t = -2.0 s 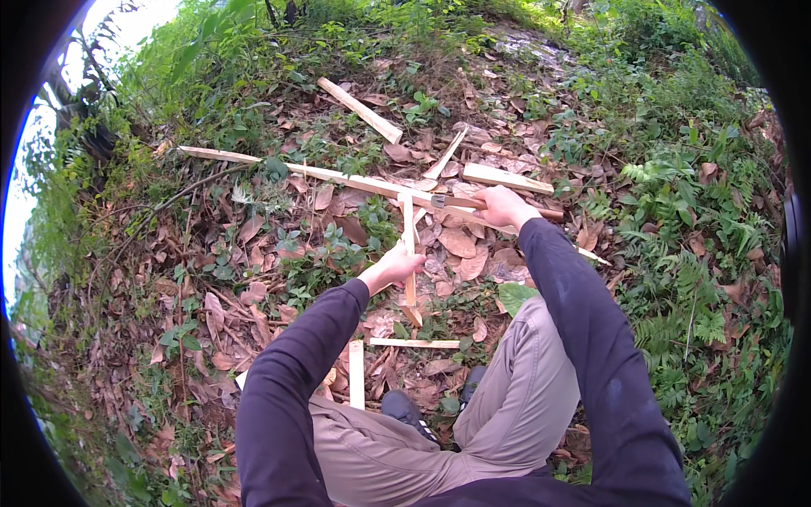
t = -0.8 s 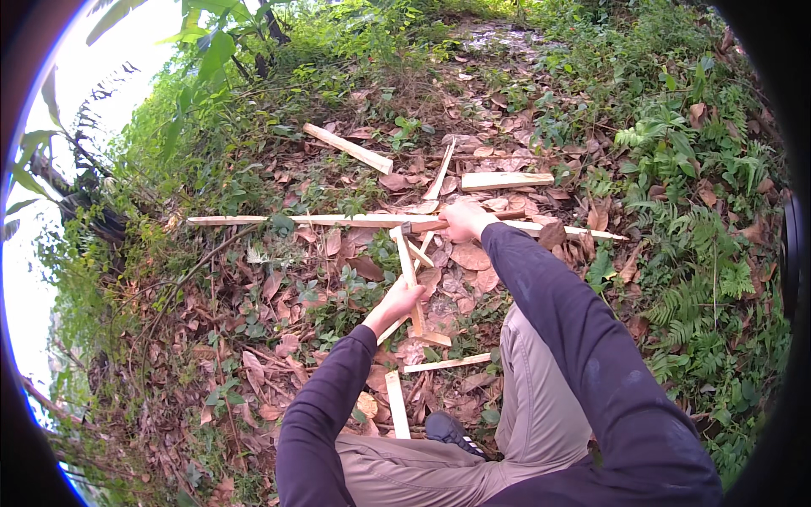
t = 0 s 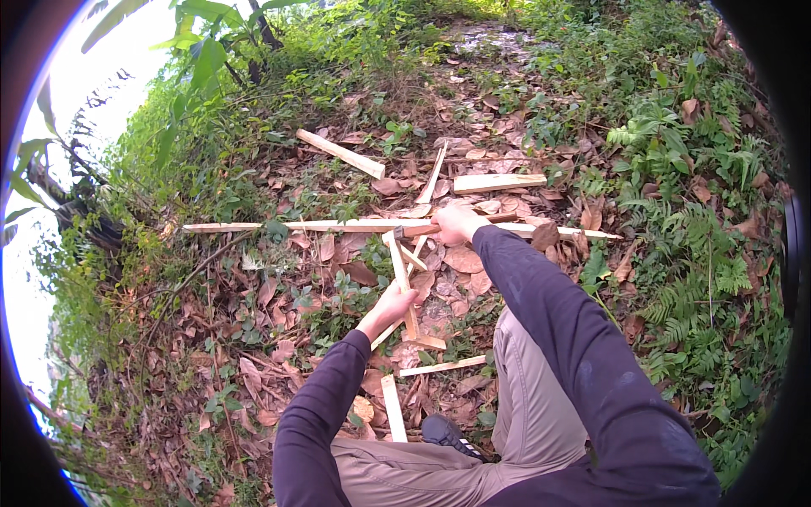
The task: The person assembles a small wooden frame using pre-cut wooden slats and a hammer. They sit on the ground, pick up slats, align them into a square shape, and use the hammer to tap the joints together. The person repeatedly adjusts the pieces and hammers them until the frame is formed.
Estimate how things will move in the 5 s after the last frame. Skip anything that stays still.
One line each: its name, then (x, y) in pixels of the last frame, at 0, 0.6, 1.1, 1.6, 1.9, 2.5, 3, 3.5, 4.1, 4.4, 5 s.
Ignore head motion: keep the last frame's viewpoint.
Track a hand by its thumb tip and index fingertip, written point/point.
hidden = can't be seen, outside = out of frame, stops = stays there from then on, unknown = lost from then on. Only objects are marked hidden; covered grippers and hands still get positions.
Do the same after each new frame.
hammer with wooden handle: (446, 226) (447, 227) (447, 226) (448, 226) (454, 230) (484, 233) stops
right hand: (436, 239)/(435, 226) (438, 241)/(438, 227) (438, 241)/(437, 227) (438, 241)/(438, 227) (448, 242)/(448, 231) (476, 249)/(483, 236) stops

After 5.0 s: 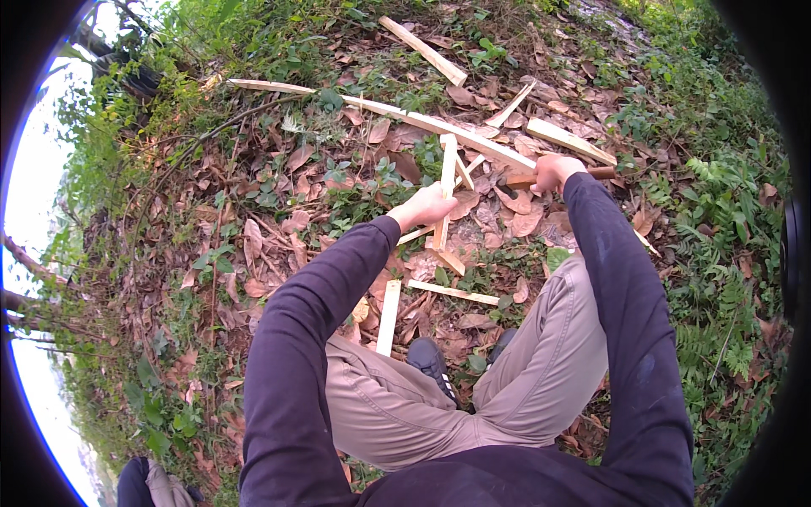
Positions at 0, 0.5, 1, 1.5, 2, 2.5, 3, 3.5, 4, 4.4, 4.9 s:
hammer with wooden handle: (545, 177) (501, 178) (511, 260) (488, 275) (504, 240) (567, 206) (570, 237) (564, 220) (557, 222) (546, 214) (548, 217)
U-shaped frame of joined wooden slats: (446, 189) (460, 193) (376, 213) (376, 213) (375, 208) (416, 195) (445, 233) (455, 233) (463, 244) (462, 247) (456, 248)
short flat wooden slat: (388, 319) (388, 319) (388, 319) (400, 305) (471, 253) (527, 206) (561, 207) (554, 192) (542, 197) (532, 187) (531, 190)
left hand: (455, 198)/(444, 193) (465, 193)/(460, 200) (366, 299)/(368, 307) (406, 306)/(394, 298) (387, 219)/(369, 210) (428, 191)/(420, 190) (456, 235)/(450, 231) (465, 235)/(458, 230) (476, 247)/(465, 239) (466, 218)/(452, 223) (461, 199)/(451, 189)
right hand: (536, 187)/(544, 180) (467, 176)/(488, 172) (492, 251)/(500, 254) (469, 270)/(479, 277) (479, 256)/(497, 250) (532, 222)/(554, 217) (545, 217)/(568, 219) (544, 204)/(568, 210) (539, 209)/(561, 213) (535, 198)/(551, 200) (535, 201)/(552, 201)

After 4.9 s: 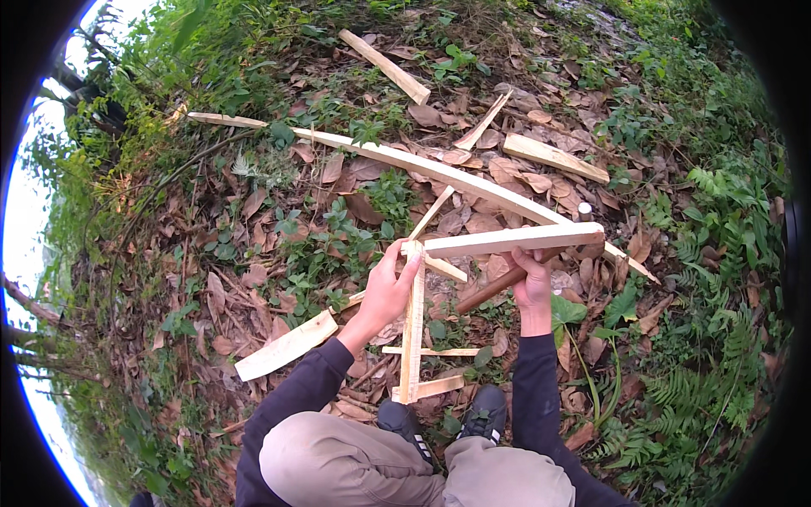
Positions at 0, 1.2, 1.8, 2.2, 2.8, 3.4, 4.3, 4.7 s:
hammer with wooden handle: (526, 269) (551, 267) (551, 302) (552, 310) (521, 324) (510, 330) (554, 299) (570, 309)
U-shaped frame of joined wooden slats: (413, 318) (407, 319) (385, 284) (394, 264) (383, 261) (377, 259) stops
short flat wooden slat: (504, 240) (522, 250) (508, 288) (512, 291) (487, 313) (482, 294) (479, 280) (479, 280)
left hand: (419, 258)/(408, 242) (409, 257)/(407, 243) (417, 228)/(415, 204) (441, 247)/(442, 218) (419, 232)/(422, 225) (415, 224)/(411, 221) (416, 223)/(404, 222) (413, 229)/(403, 228)
right hand: (511, 250)/(531, 248) (514, 269)/(537, 270) (517, 310)/(539, 310) (521, 315)/(540, 316) (494, 327)/(514, 328) (493, 305)/(510, 294) (547, 294)/(559, 297) (564, 300)/(577, 302)

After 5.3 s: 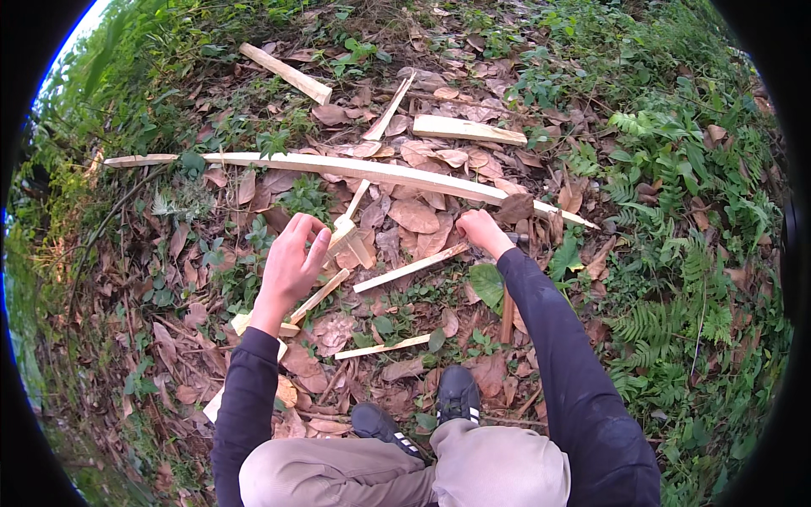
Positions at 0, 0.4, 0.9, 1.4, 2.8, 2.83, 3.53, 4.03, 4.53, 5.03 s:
U-shaped frame of joined wooden slats: (304, 266) (299, 263) (300, 266) (302, 265) (304, 265) (304, 265) (295, 264) (302, 241) (308, 222) (314, 204)
short flat wooden slat: (411, 267) (411, 267) (411, 267) (411, 267) (409, 269) (410, 269) (414, 267) (448, 223) (702, 324) (647, 496)
left hand: (329, 231)/(321, 232) (325, 228)/(317, 230) (326, 231)/(318, 232) (329, 230)/(320, 233) (329, 230)/(320, 235) (329, 231)/(321, 235) (332, 247)/(322, 212) (350, 229)/(346, 203) (352, 229)/(363, 197) (347, 208)/(352, 179)
right hand: (468, 233)/(465, 234) (479, 240)/(474, 236) (482, 250)/(483, 244) (478, 243)/(479, 239) (415, 270)/(407, 268) (413, 270)/(405, 269) (403, 273)/(405, 260) (430, 234)/(439, 214) (642, 326)/(655, 318) (631, 494)/(642, 491)

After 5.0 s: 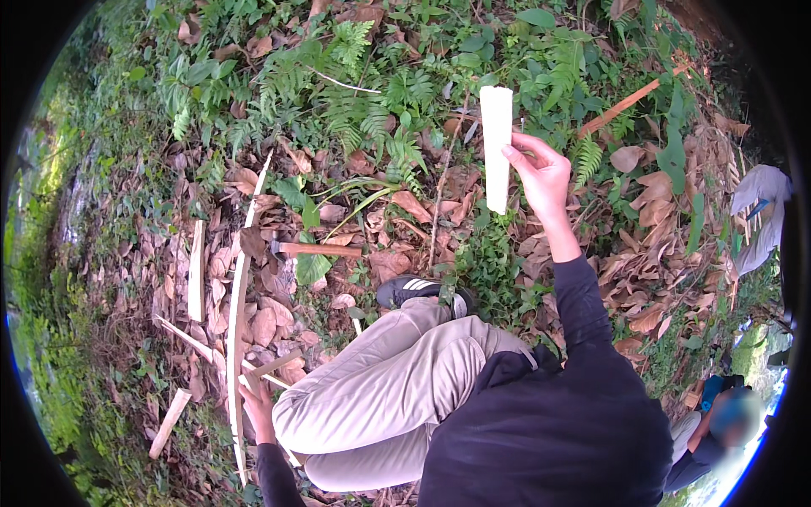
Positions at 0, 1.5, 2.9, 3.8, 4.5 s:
U-shaped frame of joined wooden slats: (261, 408) (279, 427) (278, 404) (284, 396) (274, 345)
short flat wooden slat: (497, 148) (500, 232) (280, 182) (305, 365) (324, 333)
left hand: (260, 385)/(241, 380) (267, 388)/(245, 384) (275, 387)/(259, 382) (286, 374)/(276, 376) (285, 317)/(274, 318)
right hand: (506, 147)/(508, 131) (499, 223)/(489, 214) (163, 201)/(160, 184) (313, 332)/(311, 327) (343, 292)/(338, 283)

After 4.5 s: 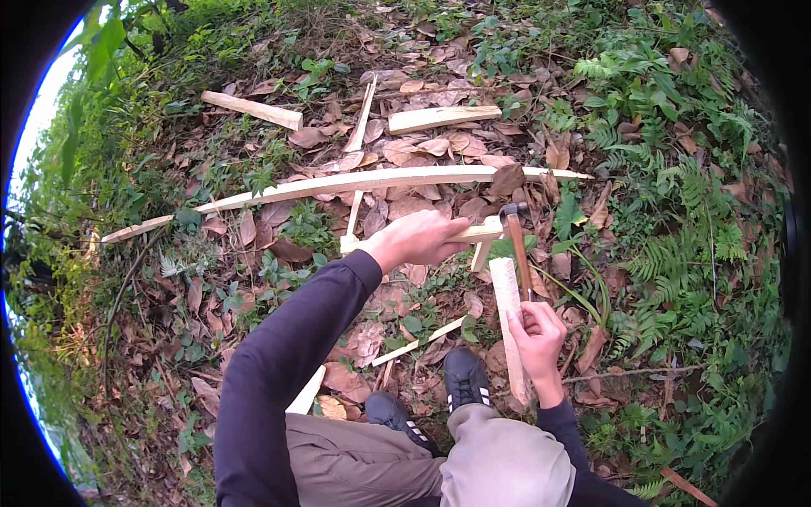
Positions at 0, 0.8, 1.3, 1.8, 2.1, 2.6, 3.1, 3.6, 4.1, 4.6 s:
short flat wooden slat: (511, 330) (396, 306) (436, 314) (499, 306) (509, 305) (512, 315) (516, 314) (515, 317) (506, 316) (504, 301)
left hand: (464, 248)/(457, 233) (467, 233)/(439, 234) (453, 239)/(441, 228) (476, 227)/(454, 216) (473, 220)/(472, 208) (478, 219)/(468, 223) (481, 221)/(470, 224) (497, 231)/(472, 239) (492, 201)/(473, 235) (465, 175)/(462, 212)
right hand: (513, 316)/(522, 307) (397, 269)/(388, 268) (428, 298)/(430, 293) (505, 284)/(511, 278) (509, 276)/(510, 270) (507, 285)/(517, 282) (506, 286)/(516, 281) (508, 287)/(518, 285) (499, 282)/(511, 283) (502, 281)/(513, 280)

